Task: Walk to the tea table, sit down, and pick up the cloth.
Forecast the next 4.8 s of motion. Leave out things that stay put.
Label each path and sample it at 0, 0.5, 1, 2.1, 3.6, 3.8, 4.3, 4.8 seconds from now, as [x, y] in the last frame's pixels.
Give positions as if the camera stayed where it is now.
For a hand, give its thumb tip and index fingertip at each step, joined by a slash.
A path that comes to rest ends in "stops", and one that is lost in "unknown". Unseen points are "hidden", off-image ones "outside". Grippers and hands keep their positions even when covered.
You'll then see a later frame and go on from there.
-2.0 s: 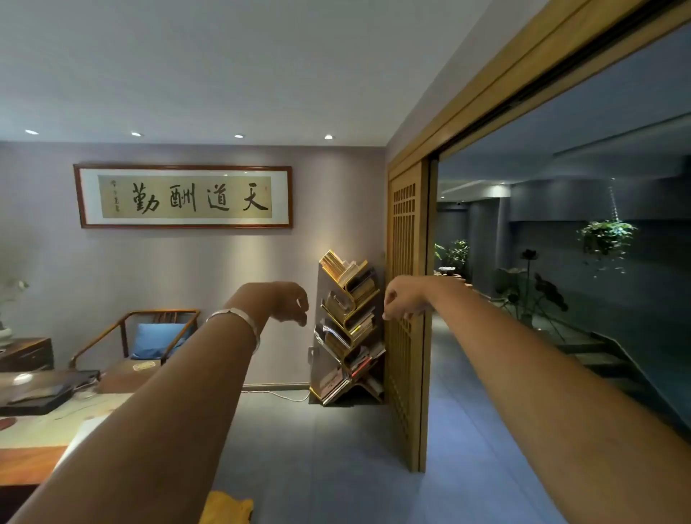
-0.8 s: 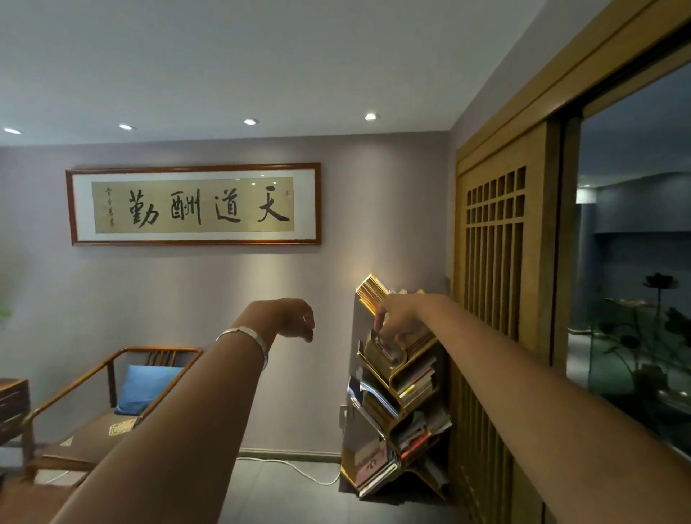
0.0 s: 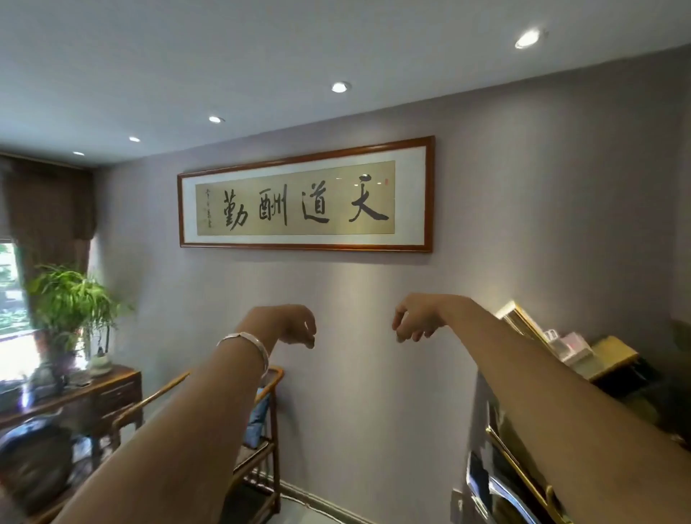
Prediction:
left hand: [311, 342]/[312, 333] [240, 337]/[241, 332] [148, 317]/[144, 316] outside outside outside outside outside
right hand: [397, 339]/[396, 334] [300, 320]/[297, 316] [206, 307]/[203, 304] [61, 308]/[52, 307] outside outside outside outside

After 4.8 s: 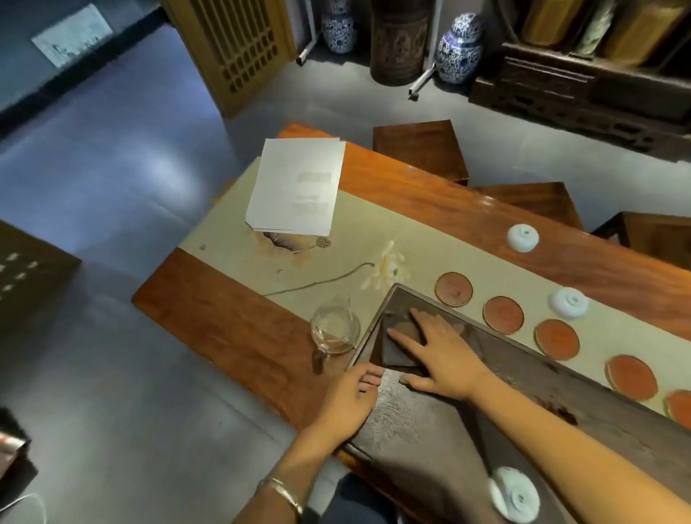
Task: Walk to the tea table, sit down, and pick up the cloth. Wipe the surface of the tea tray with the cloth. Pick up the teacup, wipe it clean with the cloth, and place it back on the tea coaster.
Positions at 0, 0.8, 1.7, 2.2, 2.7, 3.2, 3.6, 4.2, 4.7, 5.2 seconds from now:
dark gray-brown tea cloth: [403, 339] [559, 386] outside outside outside outside outside outside outside outside
small white teacup: [515, 494] [515, 494] [516, 497] [518, 493] [550, 504] outside outside outside outside outside
left hand: [369, 388]/[382, 373] [447, 438]/[459, 422] outside/[512, 463] outside/[520, 459] outside/[556, 469] outside outside outside outside outside
right hand: [401, 375]/[393, 327] [551, 409]/[552, 379] outside outside/[632, 511] outside outside outside outside outside outside

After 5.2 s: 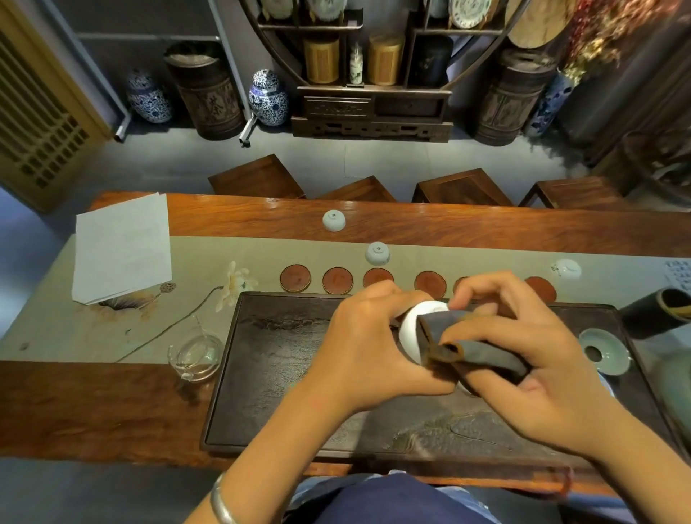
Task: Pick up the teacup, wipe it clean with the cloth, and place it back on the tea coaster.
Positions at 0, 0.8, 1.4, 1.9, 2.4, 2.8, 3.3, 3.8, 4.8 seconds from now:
dark gray-brown tea cloth: [466, 349] [502, 346] [493, 337] [513, 303] [524, 323] [520, 355] [473, 344] [458, 362] [459, 346]
small white teacup: [424, 333] [449, 355] [440, 350] [455, 323] [472, 353] [424, 325] [424, 343] [410, 358] [396, 357]
left hand: [452, 369]/[447, 314] [481, 388]/[472, 321] [473, 381]/[458, 320] [481, 350]/[464, 289] [486, 389]/[477, 312] [450, 353]/[435, 289] [451, 373]/[439, 332] [440, 389]/[426, 343] [426, 388]/[401, 320]
right hand: [456, 357]/[435, 352] [485, 356]/[462, 343] [478, 351]/[458, 347] [483, 290]/[472, 280] [507, 298]/[491, 284] [485, 345]/[484, 347] [448, 342]/[433, 321] [434, 361]/[422, 342] [428, 331]/[421, 336]

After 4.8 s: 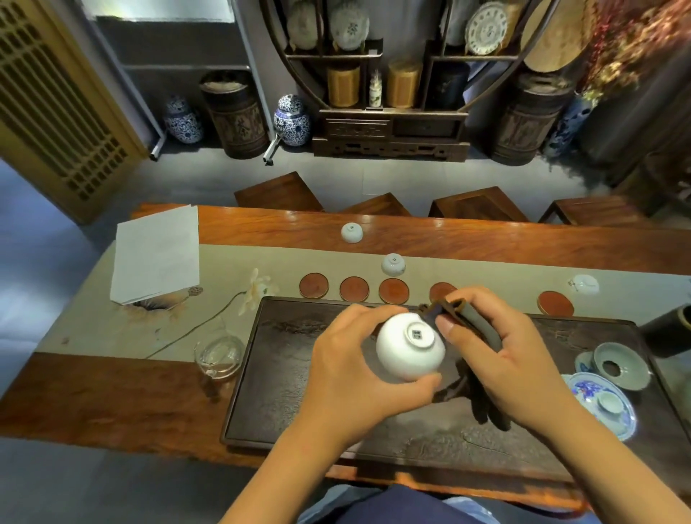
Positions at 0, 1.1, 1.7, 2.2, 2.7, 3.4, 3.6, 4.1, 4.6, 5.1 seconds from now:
dark gray-brown tea cloth: [466, 335] [451, 345] [324, 294] [350, 312] [383, 287] [386, 268] [385, 265] [382, 250] [382, 253] [394, 238]
small white teacup: [409, 346] [431, 377] [302, 322] [282, 315] [304, 302] [310, 283] [309, 274] [310, 274] [312, 279] [312, 280]
left hand: [436, 374]/[414, 312] [459, 391]/[428, 366] [326, 345]/[313, 311] [295, 340]/[293, 298] [318, 317]/[309, 291] [321, 297]/[311, 270] [321, 285]/[308, 266] [320, 287]/[306, 265] [323, 293]/[308, 270] [344, 239]/[334, 221]
right hand: [438, 321]/[432, 325] [433, 354]/[420, 349] [306, 294]/[297, 291] [332, 301]/[324, 310] [363, 280]/[359, 288] [370, 266]/[366, 265] [369, 262]/[368, 265] [370, 250]/[366, 251] [371, 255]/[367, 253] [383, 239]/[378, 235]

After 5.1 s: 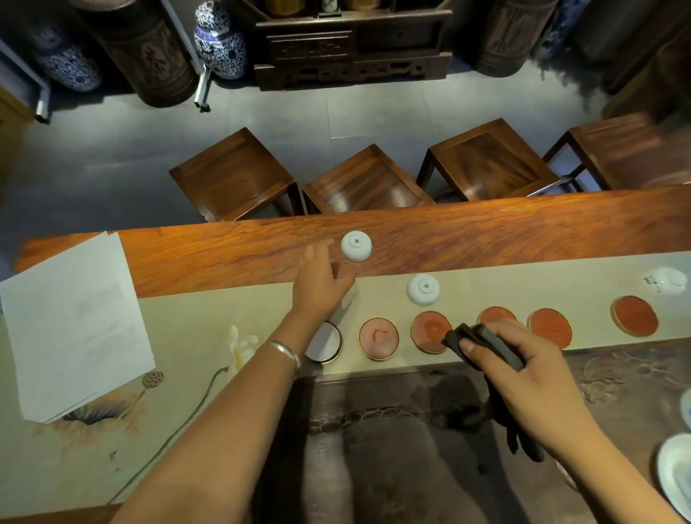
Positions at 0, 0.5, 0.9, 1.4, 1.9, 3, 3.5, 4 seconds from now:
dark gray-brown tea cloth: [487, 350] [496, 308] [498, 310] [592, 384] outside outside outside hidden
small white teacup: [356, 245] [356, 245] [361, 248] [444, 340] outside outside outside outside
left hand: [353, 272]/[333, 243] [370, 260]/[347, 229] [376, 263]/[359, 234] [473, 370]/[456, 314] outside outside outside outside
right hand: [459, 342]/[457, 348] [473, 305]/[470, 306] [474, 306]/[471, 305] [556, 363]/[550, 359] outside outside outside outside

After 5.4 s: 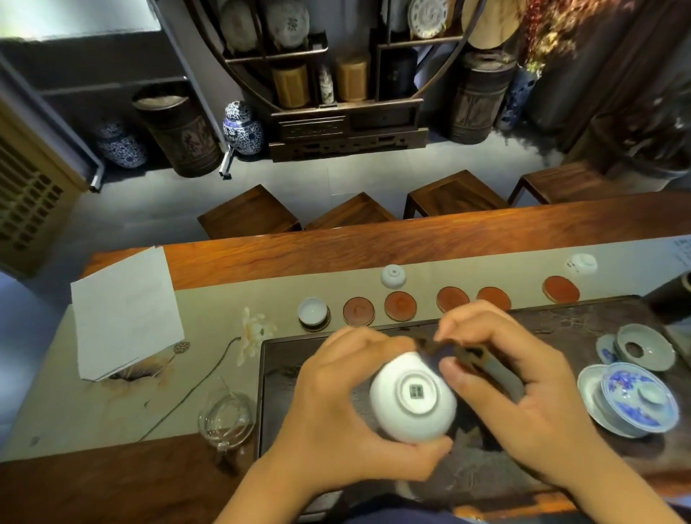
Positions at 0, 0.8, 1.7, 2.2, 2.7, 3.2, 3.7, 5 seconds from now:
dark gray-brown tea cloth: [475, 365] [510, 382] [467, 359] [492, 372] [464, 405] [533, 432] [523, 450] [500, 440]
small white teacup: [412, 398] [426, 388] [428, 413] [445, 424] [438, 434] [415, 402] [412, 394] [426, 400]
left hand: [443, 433]/[426, 358] [458, 428]/[439, 326] [450, 448]/[440, 337] [466, 461]/[464, 355] [476, 464]/[459, 404] [440, 448]/[437, 373] [440, 440]/[437, 363] [456, 446]/[460, 378]
right hand: [440, 365]/[446, 363] [478, 364]/[473, 360] [430, 373]/[425, 375] [449, 388]/[451, 393] [441, 407]/[425, 408] [486, 428]/[470, 423] [467, 429]/[458, 419] [452, 430]/[443, 422]

